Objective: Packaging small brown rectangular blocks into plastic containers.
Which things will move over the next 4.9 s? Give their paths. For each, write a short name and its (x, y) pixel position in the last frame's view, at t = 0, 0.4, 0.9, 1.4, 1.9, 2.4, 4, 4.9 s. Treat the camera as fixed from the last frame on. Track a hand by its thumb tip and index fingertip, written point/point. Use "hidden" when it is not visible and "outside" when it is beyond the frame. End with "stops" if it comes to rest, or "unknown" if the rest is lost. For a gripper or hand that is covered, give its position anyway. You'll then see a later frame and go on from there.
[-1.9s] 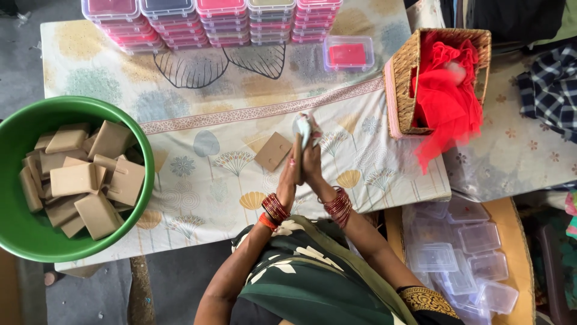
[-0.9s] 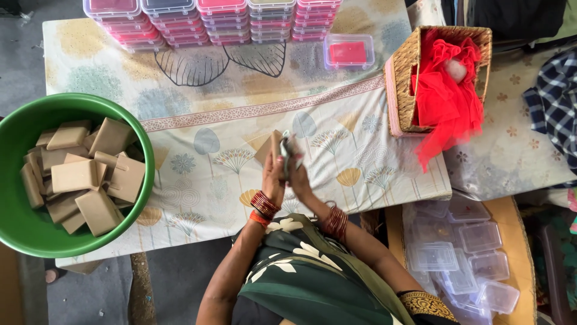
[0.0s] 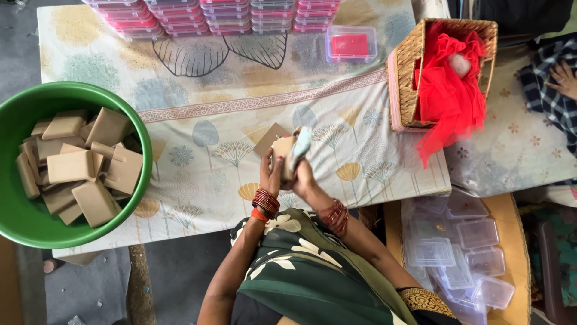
brown rectangular block: (283, 155) (308, 160) (317, 184) stops
brown rectangular block: (270, 141) (270, 141) (272, 143) (279, 154) (277, 159) (277, 159) (277, 159) (278, 153)
floral wiping cloth: (299, 150) (316, 139) (342, 163) (349, 159) (310, 156) (239, 155) (178, 140) (178, 140)
red mesh fabric piece: hidden hidden hidden hidden hidden hidden (352, 168) (240, 164)
left hand: (280, 158)/(272, 148) (305, 174)/(308, 178) (282, 168)/(284, 159) (280, 166)/(270, 148) (272, 170)/(268, 161) (236, 172)/(236, 167) outside/(397, 302) (234, 174)/(240, 180)
right hand: (298, 148)/(284, 141) (309, 143)/(307, 144) (347, 156)/(350, 150) (360, 149)/(352, 143) (316, 139)/(309, 136) (252, 165)/(252, 151) (348, 153)/(343, 157) (282, 157)/(291, 139)

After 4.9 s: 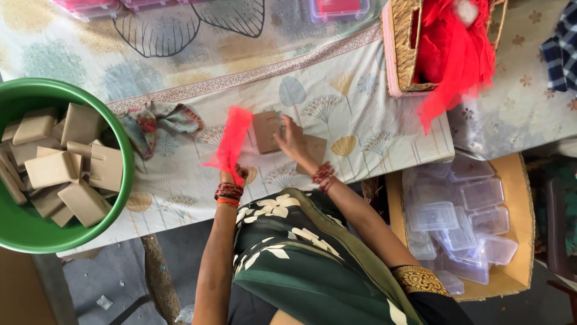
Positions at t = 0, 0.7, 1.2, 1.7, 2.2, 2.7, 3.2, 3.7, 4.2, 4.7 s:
brown rectangular block: (268, 132) (307, 150) (319, 147) (356, 135) stops
red mesh fabric piece: (232, 143) (236, 149) (248, 149) (286, 144) (292, 141) (293, 140) (285, 147) stops
left hand: (226, 154)/(233, 160) (229, 164)/(235, 167) (237, 160)/(248, 160) (268, 139)/(280, 145) (246, 134)/(240, 131) (269, 126)/(266, 127) (252, 110)/(246, 111) (276, 151)/(281, 142) (274, 192)/(282, 181) (269, 185)/(267, 176)
right hand: (274, 134)/(282, 114) (300, 168)/(309, 138) (308, 159)/(319, 134) (320, 144)/(334, 116) (309, 149)/(310, 145) (313, 150)/(313, 147) (309, 176)/(310, 172) (291, 151)/(281, 142) (291, 136)/(282, 125) (298, 144)/(298, 126)

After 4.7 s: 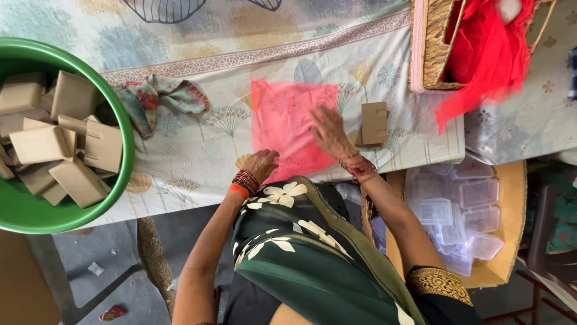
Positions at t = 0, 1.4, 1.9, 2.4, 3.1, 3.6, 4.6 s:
brown rectangular block: (374, 123) (374, 123) (374, 123) (374, 123) (377, 118) (336, 115) (290, 118)
left hand: (276, 164)/(275, 155) (288, 145)/(281, 120) (293, 137)/(283, 110) (265, 126)/(248, 90) (269, 111)/(253, 88) (291, 117)/(290, 112) (274, 115)/(280, 105)
right hand: (311, 124)/(313, 104) (293, 166)/(301, 139) (292, 137)/(298, 112) (316, 104)/(325, 79) (360, 127)/(388, 106) (321, 126)/(356, 99) (352, 131)/(358, 123)

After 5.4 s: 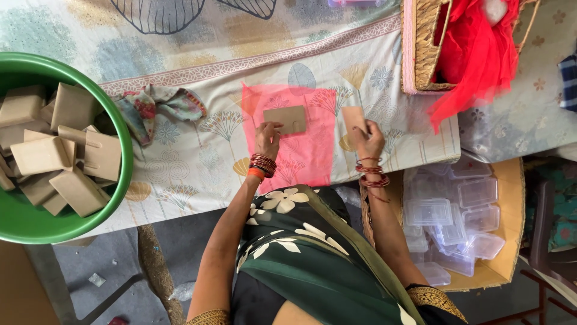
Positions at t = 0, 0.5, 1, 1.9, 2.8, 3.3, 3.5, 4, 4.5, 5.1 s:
brown rectangular block: (354, 123) (286, 121) (282, 123) (286, 127) (293, 127) (293, 127) (293, 127) (293, 127) (293, 127) (289, 128)
left hand: (275, 133)/(280, 125) (259, 130)/(261, 112) (264, 133)/(263, 109) (276, 143)/(277, 108) (276, 145)/(284, 113) (277, 144)/(285, 114) (277, 144)/(285, 115) (276, 143)/(285, 114) (276, 141)/(284, 113) (263, 97)/(271, 80)
right hand: (355, 128)/(364, 120) (293, 131)/(283, 122) (289, 140)/(284, 107) (296, 144)/(291, 112) (312, 144)/(309, 109) (311, 144)/(307, 111) (310, 145)/(308, 110) (309, 145)/(308, 111) (307, 143)/(308, 109) (307, 99)/(307, 83)

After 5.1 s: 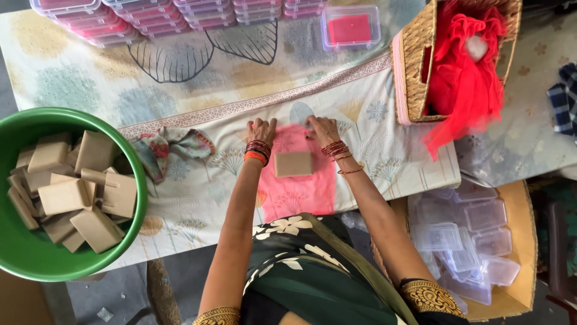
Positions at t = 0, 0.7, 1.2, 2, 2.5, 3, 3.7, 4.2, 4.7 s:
brown rectangular block: (293, 163) (293, 163) (293, 163) (292, 163) (290, 154) (287, 140) stops
left hand: (266, 134)/(273, 119) (261, 173)/(265, 169) (247, 180)/(246, 175) (282, 176)/(283, 149) (280, 163)/(282, 139) (277, 146)/(279, 126) (278, 157)/(274, 126) (288, 155)/(277, 122) (276, 145)/(280, 125)
right hand: (307, 134)/(307, 120) (313, 166)/(314, 165) (319, 167)/(321, 173) (300, 180)/(295, 148) (300, 169)/(294, 138) (296, 153)/(290, 123) (300, 151)/(290, 125) (301, 153)/(291, 124) (304, 156)/(288, 124)

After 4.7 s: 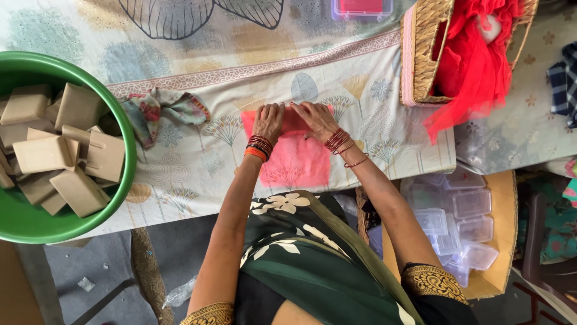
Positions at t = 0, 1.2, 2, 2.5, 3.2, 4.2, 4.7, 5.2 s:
brown rectangular block: (292, 119) (290, 132) (292, 146) (291, 147) (295, 174) (295, 134) (299, 143) (298, 142)
red mesh fabric piece: (292, 145) (293, 154) (293, 159) (293, 160) (294, 175) (295, 134) (299, 142) (298, 142)
left hand: (276, 124)/(282, 102) (282, 136)/(285, 126) (290, 162)/(288, 146) (285, 159)/(280, 137) (287, 185)/(286, 176) (275, 136)/(285, 124) (273, 148)/(287, 132) (271, 146)/(287, 132)
right hand: (305, 136)/(292, 102) (304, 135)/(296, 121) (305, 154)/(297, 145) (302, 154)/(294, 134) (305, 186)/(300, 174) (312, 130)/(308, 125) (317, 137)/(307, 128) (322, 133)/(313, 123)

